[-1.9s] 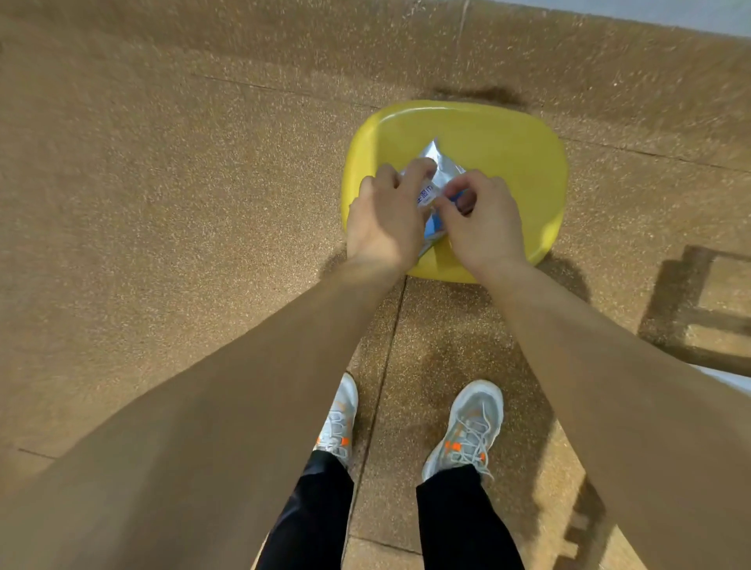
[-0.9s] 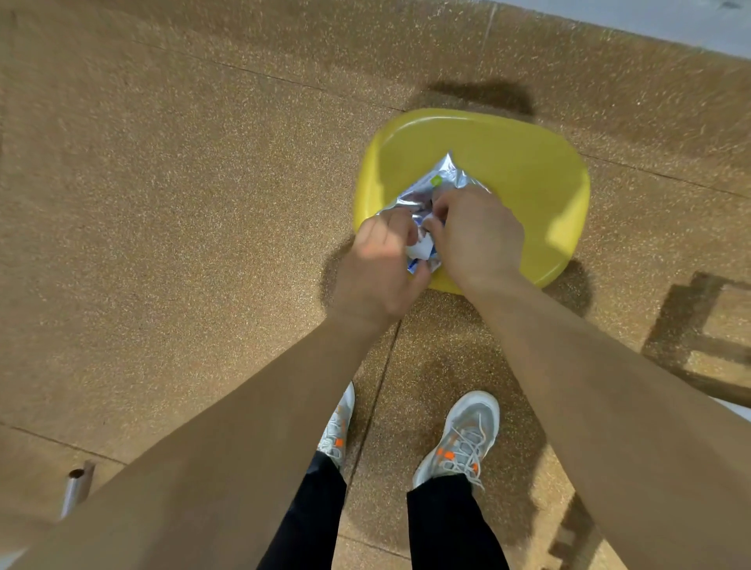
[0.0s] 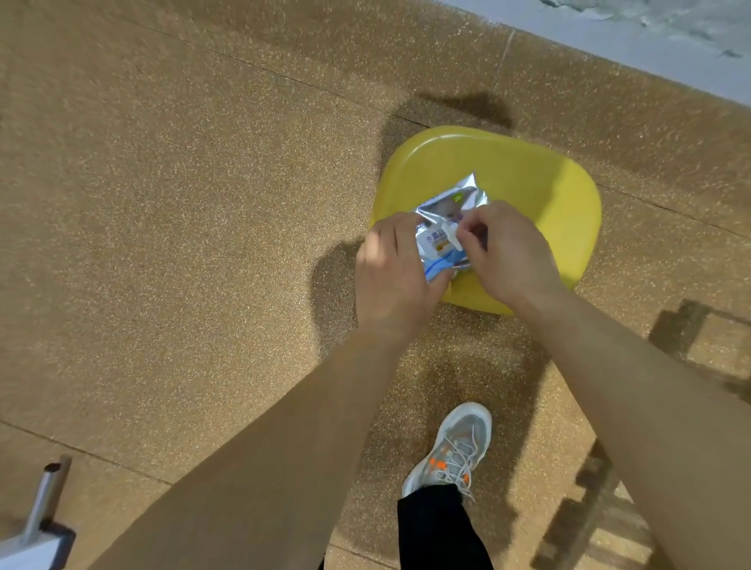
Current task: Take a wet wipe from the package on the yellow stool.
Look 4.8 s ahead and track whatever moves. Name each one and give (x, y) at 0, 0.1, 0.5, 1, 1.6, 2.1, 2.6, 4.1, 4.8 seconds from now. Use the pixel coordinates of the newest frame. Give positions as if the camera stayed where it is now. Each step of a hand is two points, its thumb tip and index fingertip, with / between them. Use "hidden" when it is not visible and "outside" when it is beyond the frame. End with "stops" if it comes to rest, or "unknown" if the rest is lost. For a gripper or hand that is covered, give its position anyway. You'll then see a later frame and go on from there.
silver and blue wet wipe package: (439, 232) (439, 232) (437, 230) (443, 228) (454, 229) (457, 237) (460, 242) (457, 233) (460, 233)
white wet wipe: hidden hidden hidden hidden hidden (504, 213) (535, 237) hidden hidden
left hand: (449, 270)/(413, 222) (448, 270)/(415, 224) (438, 271)/(417, 231) (440, 270)/(421, 221) (459, 262)/(448, 209) (457, 262)/(445, 215) (455, 268)/(442, 221) (461, 306)/(458, 245) (455, 259)/(455, 238)
right hand: (462, 228)/(460, 232) (455, 233)/(455, 230) (463, 229)/(447, 223) (455, 234)/(458, 236) (477, 226)/(480, 234) (526, 200)/(539, 200) (563, 237)/(542, 221) (460, 300)/(449, 235) (480, 310)/(477, 238)

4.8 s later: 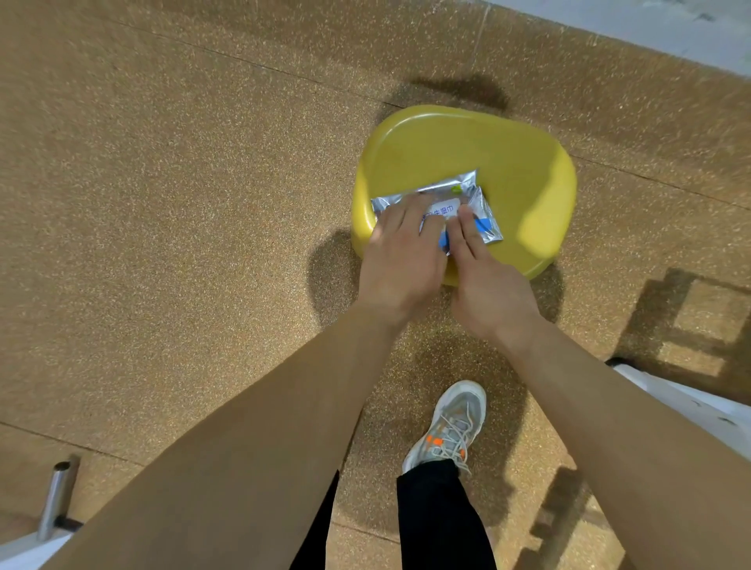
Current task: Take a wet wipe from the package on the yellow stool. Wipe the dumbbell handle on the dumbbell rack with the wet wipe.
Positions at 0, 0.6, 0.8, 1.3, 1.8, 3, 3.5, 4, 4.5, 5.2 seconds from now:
white wet wipe: hidden hidden hidden (539, 348) outside hidden hidden hidden hidden hidden
left hand: (433, 238)/(434, 217) (456, 239)/(451, 190) (458, 247)/(449, 191) (538, 316)/(539, 342) outside unknown
right hand: (462, 287)/(455, 216) (465, 276)/(457, 203) (463, 283)/(457, 209) (542, 307)/(535, 277) outside unknown

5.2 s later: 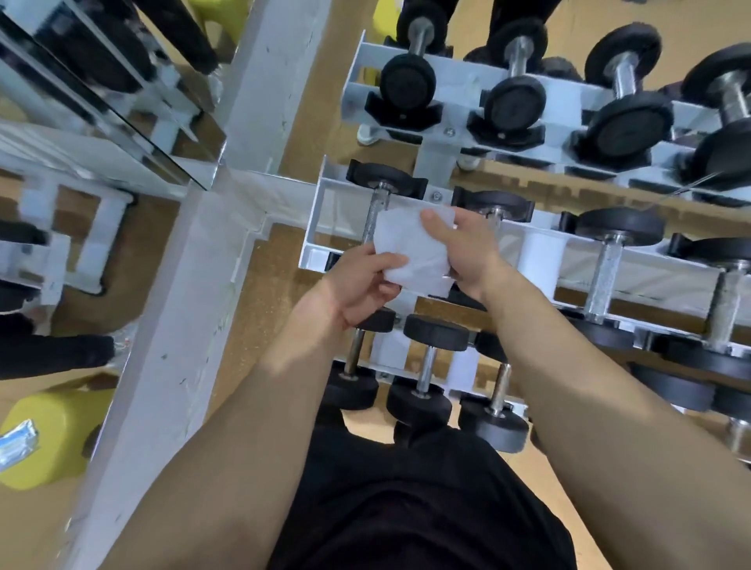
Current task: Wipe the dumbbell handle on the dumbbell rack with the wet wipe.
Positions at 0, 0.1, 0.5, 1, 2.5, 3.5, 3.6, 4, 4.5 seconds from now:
white wet wipe: (413, 249) (400, 262) (365, 249) (382, 235) (367, 219) (367, 229) stops
left hand: (405, 263)/(411, 252) (376, 274)/(388, 260) (342, 241)/(347, 242) (367, 202)/(360, 202) (345, 215)/(339, 216) (358, 203)/(360, 212) (345, 203)/(348, 207) (337, 218)/(346, 220) (335, 219)/(344, 223)
right hand: (422, 211)/(419, 227) (408, 209)/(405, 222) (377, 233)/(374, 234) (405, 191)/(409, 204) (369, 198)/(384, 218) (365, 202)/(364, 209) (362, 191)/(362, 202) (364, 195)/(369, 205) (356, 212)/(357, 212)

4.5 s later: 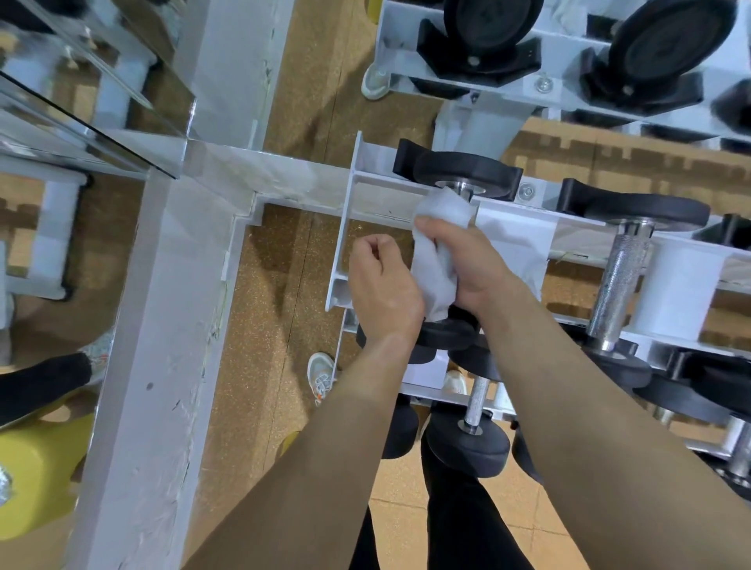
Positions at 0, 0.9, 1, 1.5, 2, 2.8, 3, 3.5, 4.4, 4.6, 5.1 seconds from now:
white wet wipe: (435, 254) (442, 253) (442, 254) (432, 272) (440, 277) (461, 233) (470, 238) (453, 248) (447, 266) (454, 244) (456, 259)
left hand: (381, 239)/(394, 244) (390, 229)/(409, 238) (389, 230)/(406, 237) (381, 231)/(402, 241) (447, 266)/(428, 265) (451, 209)/(442, 218) (465, 179)/(466, 216) (473, 240)/(460, 252) (500, 247)/(469, 265) (507, 209)/(507, 226) (455, 204)/(471, 256)
right hand: (413, 226)/(414, 226) (425, 194)/(427, 204) (424, 198)/(424, 210) (413, 206)/(429, 214) (451, 245)/(436, 262) (504, 240)/(516, 224) (484, 283)/(483, 269) (486, 282)/(480, 273) (490, 285)/(484, 276) (492, 285)/(486, 274) (496, 287)/(487, 275)

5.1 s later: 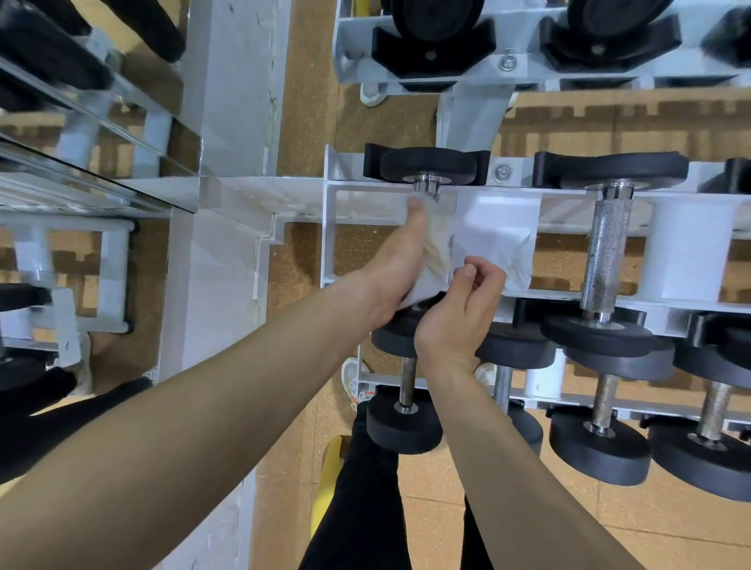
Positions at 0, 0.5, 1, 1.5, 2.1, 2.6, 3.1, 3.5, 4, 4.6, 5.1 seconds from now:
white wet wipe: (431, 250) (430, 249) (430, 240) (427, 255) (430, 237) (420, 268) (436, 288) (445, 296) (535, 252) (450, 255) (404, 257)
left hand: (418, 198)/(448, 245) (427, 218)/(429, 245) (451, 249)/(430, 233) (453, 214)/(450, 229) (457, 188)/(442, 207) (436, 303)/(413, 260) (419, 280)/(436, 251) (426, 275)/(415, 252) (364, 239)/(366, 230) (411, 232)/(406, 229) (387, 231)/(408, 236)
right hand: (472, 272)/(465, 262) (474, 272)/(462, 263) (475, 272)/(464, 262) (470, 273)/(457, 264) (470, 275)/(457, 263) (468, 272)/(465, 259) (483, 223)/(426, 245) (475, 209)/(478, 247) (544, 233)/(537, 225) (459, 198)/(414, 224) (432, 263)/(395, 237)

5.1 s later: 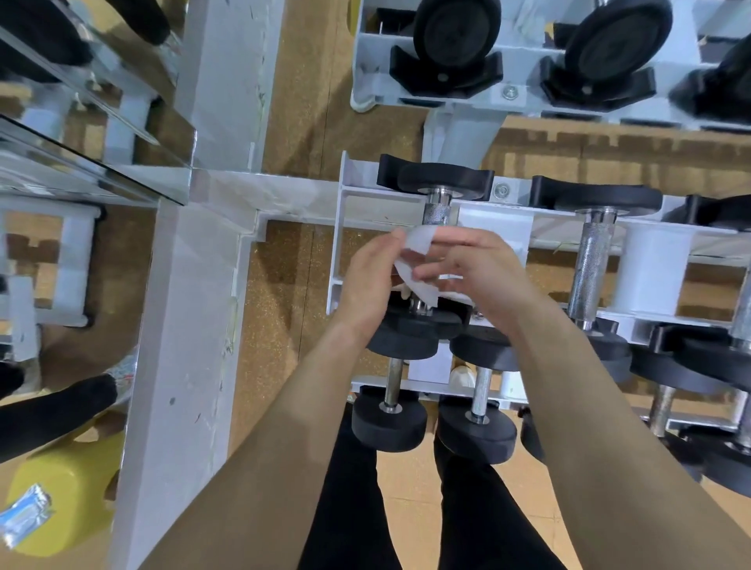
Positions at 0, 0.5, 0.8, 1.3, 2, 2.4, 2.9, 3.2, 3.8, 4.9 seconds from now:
white wet wipe: (417, 263) (431, 243) (421, 248) (425, 265) (422, 269) (424, 274) (410, 252) (421, 273) (619, 312) (577, 265)
left hand: (403, 238)/(420, 244) (411, 236)/(410, 217) (376, 261)/(376, 255) (370, 260)/(384, 262) (369, 259)/(382, 262) (370, 259)/(384, 263) (372, 262)/(384, 264) (367, 260)/(383, 264) (623, 285)/(597, 274) (541, 270)/(552, 275)
right hand: (444, 270)/(410, 244) (406, 253)/(410, 258) (404, 194)/(414, 216) (398, 258)/(423, 262) (394, 235)/(422, 246) (395, 255)/(401, 265) (407, 203)/(416, 212) (408, 259)/(416, 272) (647, 327)/(626, 297) (566, 224)/(558, 232)

